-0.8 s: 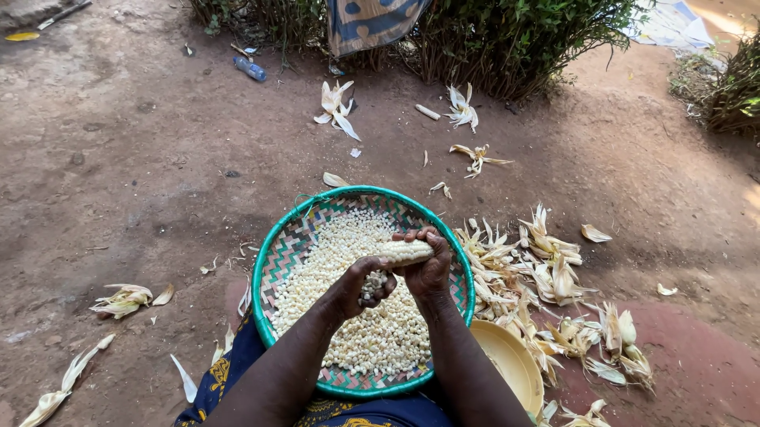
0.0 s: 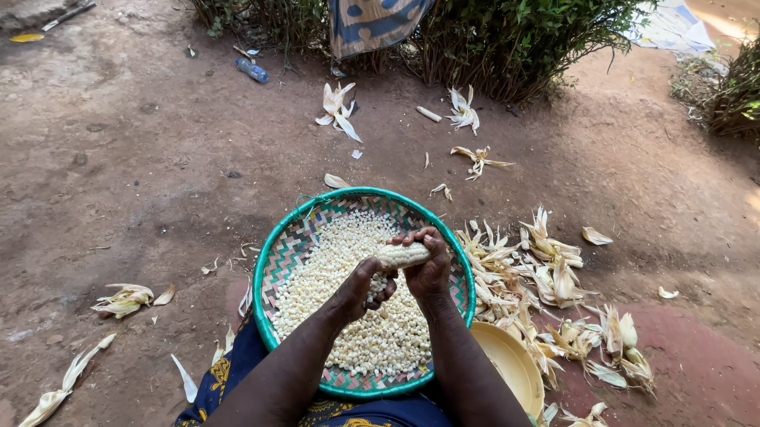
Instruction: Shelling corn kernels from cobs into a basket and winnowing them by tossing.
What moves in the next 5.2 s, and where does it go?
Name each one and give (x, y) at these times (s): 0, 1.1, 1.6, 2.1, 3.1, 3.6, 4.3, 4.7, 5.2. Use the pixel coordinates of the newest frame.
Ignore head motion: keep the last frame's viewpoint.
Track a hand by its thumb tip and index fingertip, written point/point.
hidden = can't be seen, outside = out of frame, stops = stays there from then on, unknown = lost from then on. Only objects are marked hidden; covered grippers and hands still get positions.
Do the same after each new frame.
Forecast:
white corn cob: (401, 255) (394, 245) (374, 251) (376, 250) (383, 250) stops
left hand: (384, 265)/(397, 273) (376, 250)/(387, 257) (393, 256)/(386, 271) (393, 272)/(387, 275) (388, 258)/(384, 272) (380, 245)/(380, 262) (373, 249)/(386, 259) (378, 267)/(381, 262) (374, 260)/(381, 261)
right hand: (428, 238)/(421, 237) (420, 239)/(404, 229) (401, 240)/(381, 232) (403, 239)/(386, 233) (410, 239)/(395, 233) stops

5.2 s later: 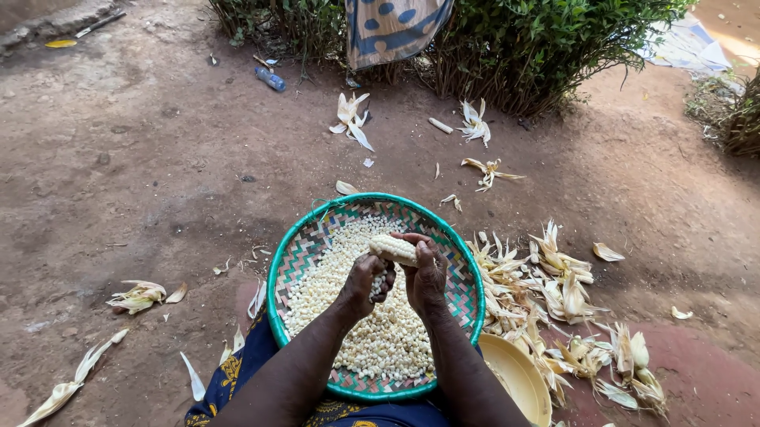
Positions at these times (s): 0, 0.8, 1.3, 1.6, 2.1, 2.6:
left hand: (383, 263)/(389, 264) (378, 253)/(392, 262) (382, 260)/(394, 261) (375, 247)/(393, 259) (380, 263)/(392, 261) (382, 256)/(397, 259)

